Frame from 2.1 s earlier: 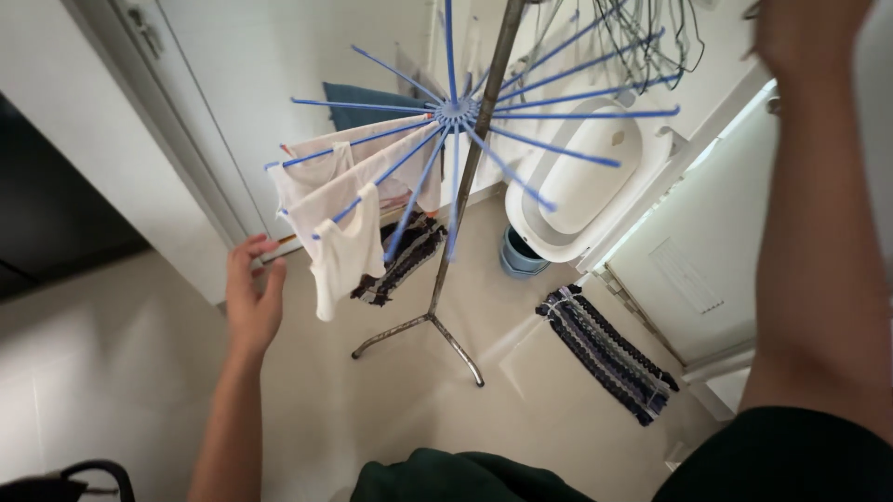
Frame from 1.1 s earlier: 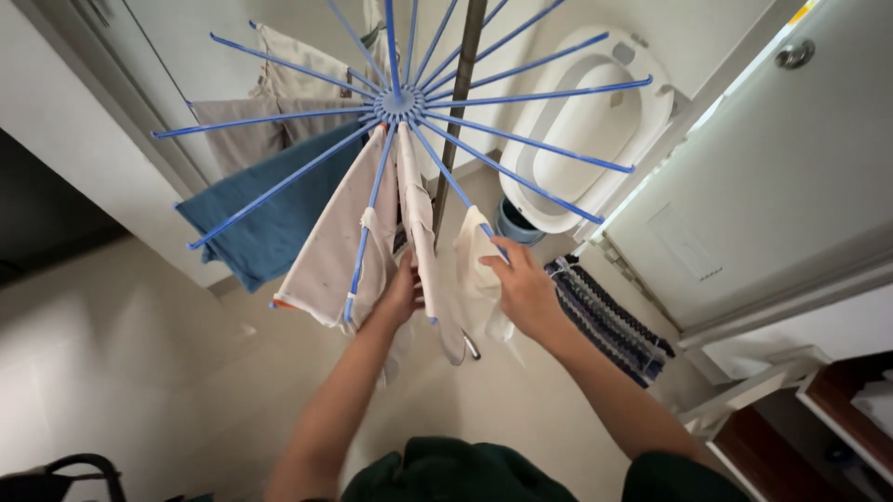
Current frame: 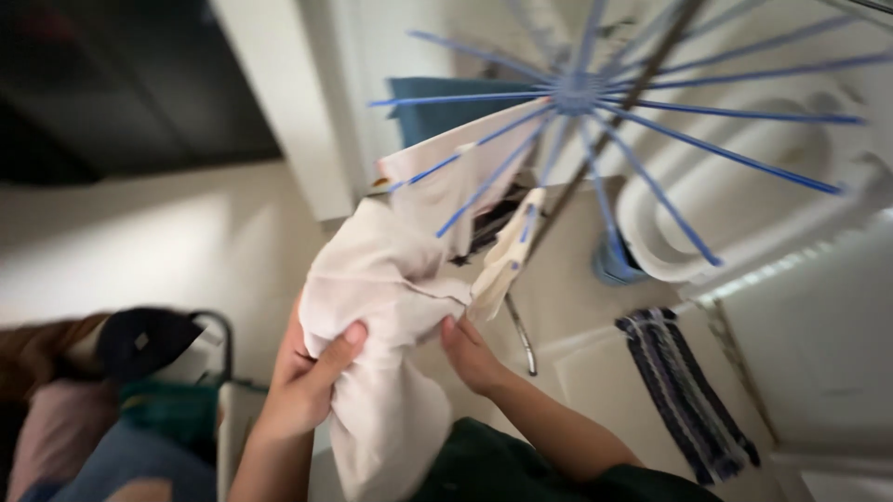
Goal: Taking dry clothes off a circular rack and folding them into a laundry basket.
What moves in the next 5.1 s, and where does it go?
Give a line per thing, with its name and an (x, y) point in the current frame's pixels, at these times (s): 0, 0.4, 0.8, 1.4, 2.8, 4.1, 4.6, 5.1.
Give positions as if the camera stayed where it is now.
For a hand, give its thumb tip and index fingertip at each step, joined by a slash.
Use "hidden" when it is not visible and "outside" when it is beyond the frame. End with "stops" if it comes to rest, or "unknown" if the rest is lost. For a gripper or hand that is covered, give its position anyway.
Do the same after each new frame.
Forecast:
pale pink baby garment: (380, 328) (303, 471) outside outside outside outside stops
left hand: (352, 330)/(343, 277) (252, 461)/(287, 435) outside outside outside outside (340, 299)/(343, 289) (393, 182)/(396, 191)
right hand: (446, 324)/(429, 307) (365, 362)/(351, 377) (329, 397)/(333, 368) (277, 412)/(273, 408) outside outside (336, 363)/(335, 364) (430, 315)/(428, 318)

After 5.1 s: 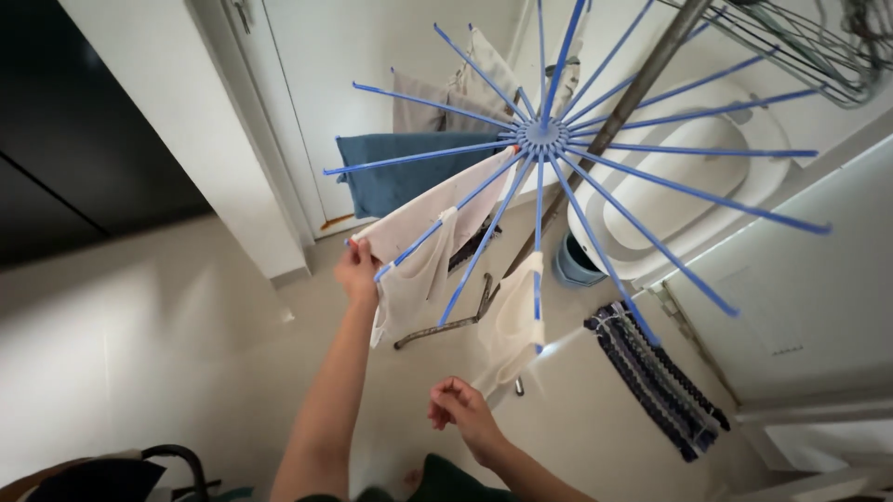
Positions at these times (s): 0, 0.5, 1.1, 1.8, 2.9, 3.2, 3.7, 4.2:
pale pink shirt with orange trim: (419, 216) (402, 228) outside hidden hidden hidden hidden hidden
left hand: (365, 235)/(369, 243) (370, 180)/(368, 194) (136, 493)/(34, 437) unknown
right hand: (434, 390)/(432, 394) (416, 385)/(414, 387) outside/(327, 472) outside outside outside outside outside

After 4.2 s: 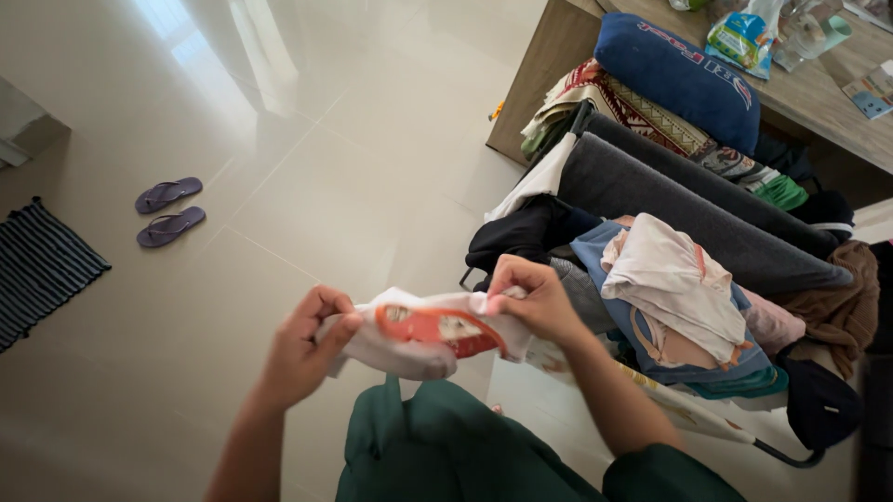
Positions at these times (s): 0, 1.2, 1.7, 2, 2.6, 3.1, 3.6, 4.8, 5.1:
pale pink shirt with orange trim: (426, 332) (412, 350) (429, 275) (426, 318) (426, 341) (411, 335) (411, 317) (454, 363) (663, 353)
left hand: (355, 321)/(352, 319) (346, 328)/(347, 317) (419, 269)/(416, 272) (422, 276)/(425, 285) (440, 321)/(427, 297) (432, 324)/(425, 302) (415, 330)/(401, 317) (481, 321)/(473, 301) (482, 271)/(484, 251)
right hand: (485, 309)/(496, 301) (498, 329)/(491, 311) (433, 276)/(431, 271) (431, 307)/(432, 288) (448, 321)/(443, 286) (418, 355)/(433, 311) (444, 335)/(421, 310) (477, 373)/(472, 371) (704, 360)/(699, 382)

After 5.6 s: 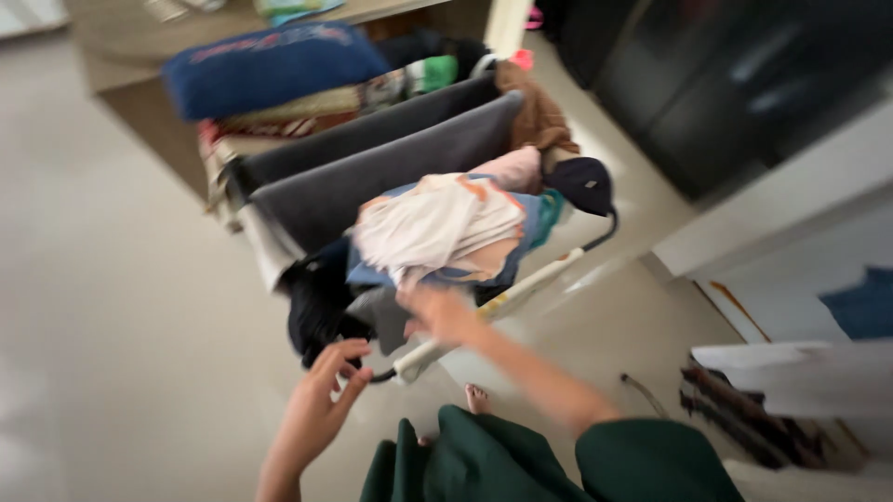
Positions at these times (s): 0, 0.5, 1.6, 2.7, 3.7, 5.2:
white baby tank top: hidden (869, 358) outside outside (504, 259) (348, 175)
left hand: (367, 373)/(364, 351) (540, 361)/(542, 348) (833, 386)/(861, 413) outside (422, 293)/(444, 280) (285, 251)/(287, 233)
right hand: (408, 332)/(399, 296) (543, 360)/(540, 344) outside (814, 473)/(841, 468) (556, 284)/(568, 285) (473, 173)/(470, 148)

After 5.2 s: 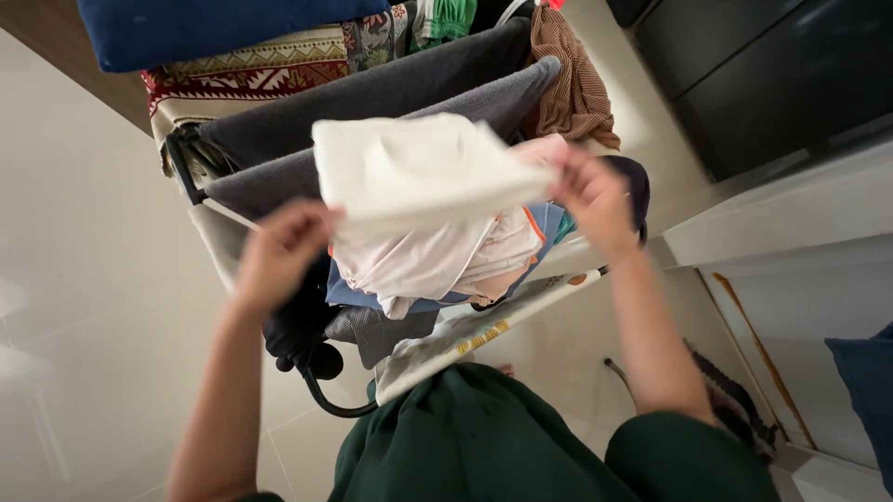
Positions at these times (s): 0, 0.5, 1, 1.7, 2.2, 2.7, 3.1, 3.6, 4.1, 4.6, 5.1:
white baby tank top: (419, 174) (440, 229) (442, 131) (431, 174) (435, 231) (453, 265) stops
cream baby tank top: outside outside outside outside outside outside outside outside outside outside (571, 443)
left hand: (331, 235)/(337, 215) (388, 277)/(374, 259) (316, 136)/(297, 122) (348, 229)/(330, 197) (347, 284)/(339, 248) (474, 258)/(476, 220) (652, 449)/(670, 428) outside outside outside (552, 477)/(590, 394)
right hand: (550, 190)/(554, 159) (513, 267)/(515, 256) (573, 115)/(592, 99) (529, 197)/(534, 174) (510, 264)/(513, 249) (537, 336)/(535, 330) outside outside outside outside outside/(632, 458)

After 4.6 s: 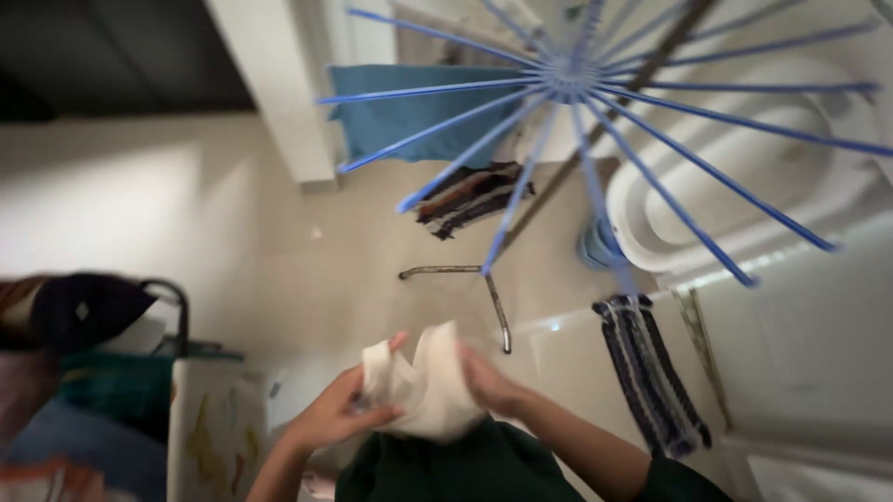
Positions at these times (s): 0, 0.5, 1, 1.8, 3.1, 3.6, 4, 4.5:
cream baby tank top: (423, 386) (318, 429) outside outside (61, 499) outside outside (124, 494)
left hand: (395, 414)/(397, 338) outside/(177, 468) outside outside outside outside outside outside
right hand: (461, 379)/(451, 358) (330, 434)/(296, 403) outside outside (20, 446)/(15, 448) outside outside (119, 427)/(115, 417)

